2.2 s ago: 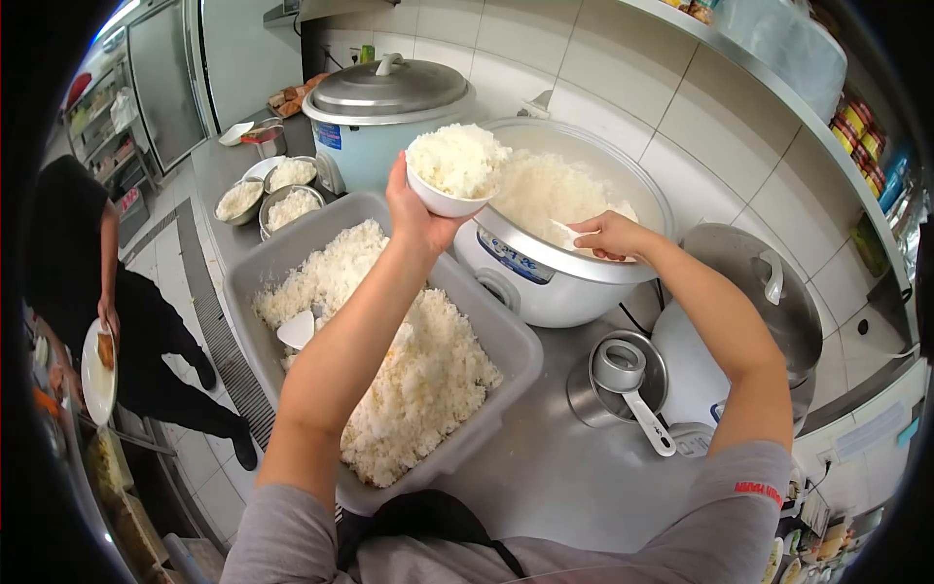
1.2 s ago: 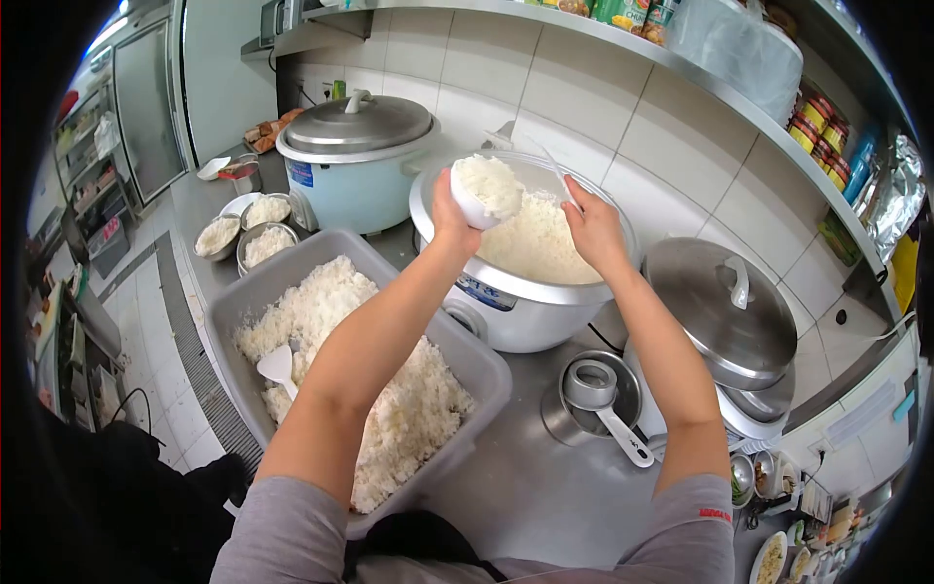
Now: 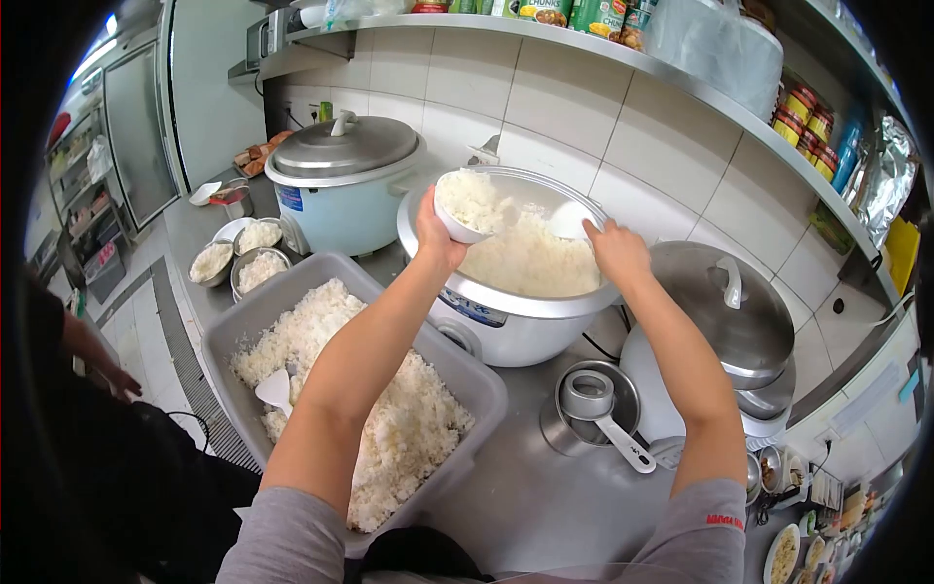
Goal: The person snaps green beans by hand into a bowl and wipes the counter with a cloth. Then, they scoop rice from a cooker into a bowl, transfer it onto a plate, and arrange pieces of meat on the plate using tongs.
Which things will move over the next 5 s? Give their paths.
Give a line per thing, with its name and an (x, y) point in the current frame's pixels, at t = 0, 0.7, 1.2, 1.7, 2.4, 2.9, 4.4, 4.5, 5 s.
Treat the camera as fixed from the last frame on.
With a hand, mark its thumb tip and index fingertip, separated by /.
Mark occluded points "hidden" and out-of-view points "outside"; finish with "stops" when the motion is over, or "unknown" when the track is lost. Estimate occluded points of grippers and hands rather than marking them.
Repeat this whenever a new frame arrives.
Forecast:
small white bowl of rice: (468, 206) (373, 301) (342, 370) (366, 386) (361, 376) (355, 382) (316, 365) stops
white plastic rice paddle: (576, 222) (448, 265) (415, 361) (414, 361) (404, 390) (410, 350) (474, 398) stops
steel rice cooker lid: (722, 310) (722, 310) (722, 310) (722, 310) (722, 310) (722, 310) (711, 306) (714, 310) (566, 218)
left hand: (432, 183)/(463, 173) (328, 289)/(360, 266) (294, 351)/(327, 330) (328, 351)/(365, 345) (326, 353)/(367, 349) (316, 352)/(352, 342) (266, 355)/(309, 328) stops
right hand: (599, 236)/(585, 212) (436, 327)/(437, 277) (402, 408)/(395, 378) (435, 394)/(399, 364) (415, 395)/(360, 411) (422, 391)/(385, 362) (722, 267)/(738, 247) (731, 280)/(743, 266) (586, 163)/(600, 152)

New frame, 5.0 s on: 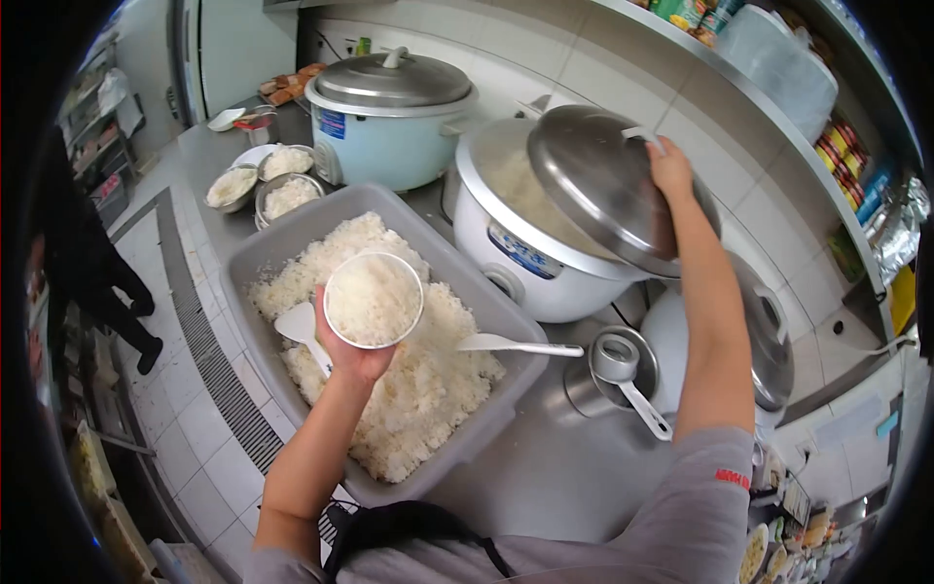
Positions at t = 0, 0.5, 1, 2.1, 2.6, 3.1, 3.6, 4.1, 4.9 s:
small white bowl of rice: (372, 299) (374, 296) (388, 306) outside outside outside outside (754, 582) (754, 582)
steel rice cooker lid: (620, 187) (563, 185) (578, 191) stops
left hand: (315, 283)/(362, 257) (311, 282)/(358, 257) (339, 282)/(396, 264) outside outside outside outside outside outside
right hand: (650, 141)/(661, 133) (587, 135)/(597, 131) (454, 349)/(490, 261) unknown

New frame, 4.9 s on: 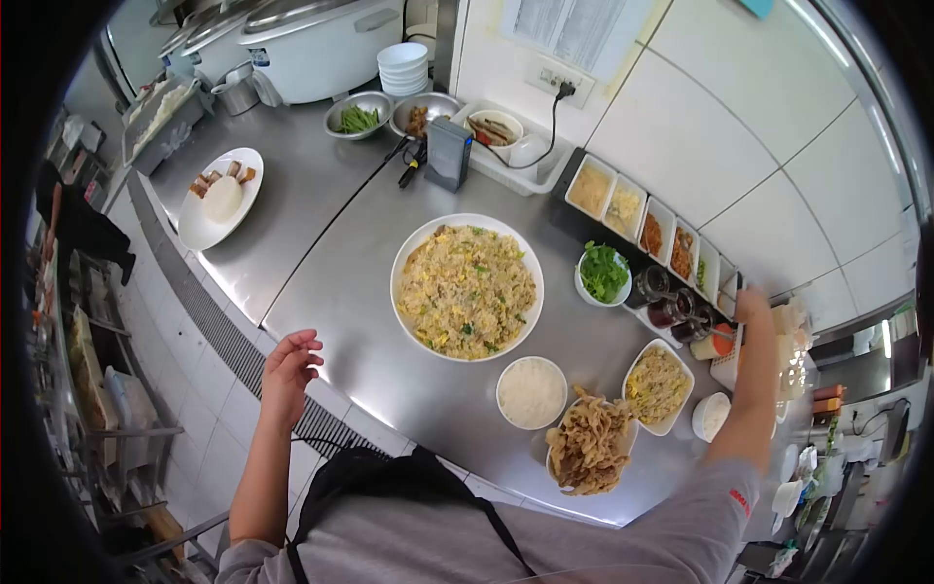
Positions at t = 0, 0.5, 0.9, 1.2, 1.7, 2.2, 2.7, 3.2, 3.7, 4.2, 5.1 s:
small metal tongs: (737, 288) (741, 305) (614, 209) (631, 209) (618, 141) (267, 196) (250, 171) (239, 158) (239, 162) (226, 152) (221, 160)
white plate with rice mound: (220, 199) (220, 199) (220, 199) (220, 199) (220, 199) (218, 203) (223, 220) stops
roast pork slice: (233, 169) (233, 169) (233, 169) (233, 169) (233, 169) (228, 170) (242, 187) (229, 179) (227, 178) (226, 177) (233, 181)
roast pork slice: (247, 175) (247, 175) (247, 175) (247, 175) (247, 175) (243, 177) (250, 208) (242, 206) stops
roast pork slice: hidden hidden hidden hidden (176, 196) (203, 177) (219, 180) stops
roast pork slice: hidden hidden hidden hidden (170, 201) (197, 182) (212, 181) stops
roast pork slice: hidden hidden hidden hidden (167, 209) (195, 191) (210, 188) stops
left hand: (303, 348)/(310, 331) (274, 358)/(279, 339) (230, 388)/(231, 366) (200, 411)/(198, 392) (168, 285)/(173, 273) (185, 211)/(193, 203) (192, 198)/(204, 190) (186, 194)/(196, 189) (156, 218)/(162, 213) (151, 233)/(156, 227) (171, 200)/(175, 194)
right hand: (740, 304)/(740, 294) (746, 303)/(756, 276) (608, 209)/(617, 185) (634, 216)/(643, 195) (597, 159)/(616, 158) (258, 200)/(275, 193) (250, 175)/(258, 156) (245, 154)/(251, 144) (249, 160)/(246, 146) (232, 148)/(239, 136) (226, 157)/(235, 151)

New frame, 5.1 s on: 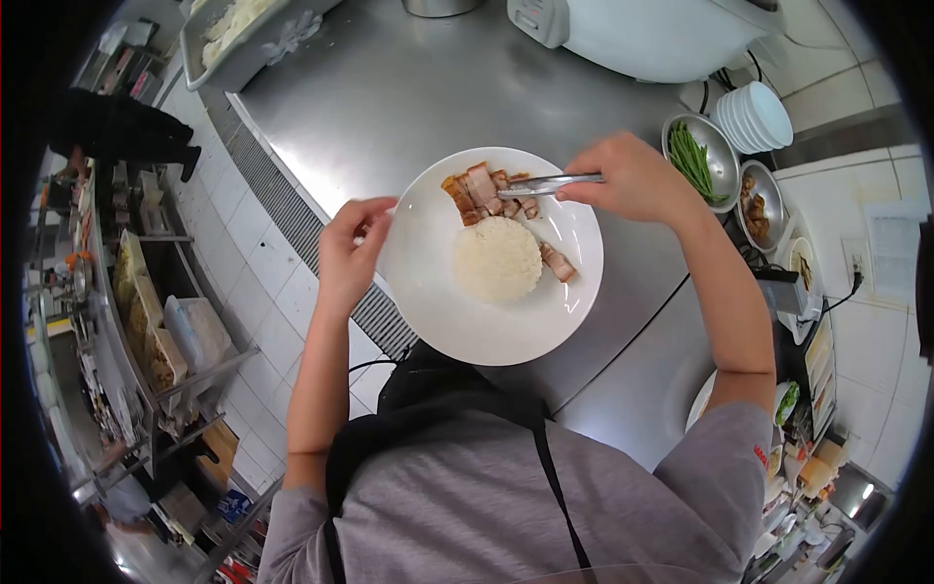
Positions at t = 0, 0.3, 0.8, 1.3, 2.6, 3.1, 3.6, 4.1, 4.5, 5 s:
small metal tongs: (549, 184) (536, 187) (523, 199) (566, 216) (490, 153) (553, 167) (571, 213) (527, 221) (551, 211) (578, 207)
roast pork slice: (525, 196) (525, 196) (525, 196) (525, 196) (525, 196) (525, 196) (525, 196) (525, 196) (518, 186) (539, 176)
roast pork slice: (558, 263) (558, 263) (558, 263) (558, 263) (492, 195) (494, 192) (494, 192) (505, 192) (519, 196) (519, 196)
left hand: (379, 212)/(386, 197) (429, 195)/(428, 187) (439, 189)/(441, 178) (441, 187)/(459, 172) (438, 189)/(456, 171) (436, 191)/(453, 173) (437, 192)/(451, 176) (436, 191)/(454, 174) (435, 191)/(453, 174) (443, 169)/(462, 155)
right hand: (571, 192)/(578, 176) (553, 195)/(559, 187) (540, 213)/(543, 192) (590, 240)/(594, 208) (507, 131)/(510, 115) (561, 182)/(578, 159) (574, 225)/(593, 208) (538, 241)/(561, 219) (554, 227)/(572, 210) (584, 225)/(601, 214)

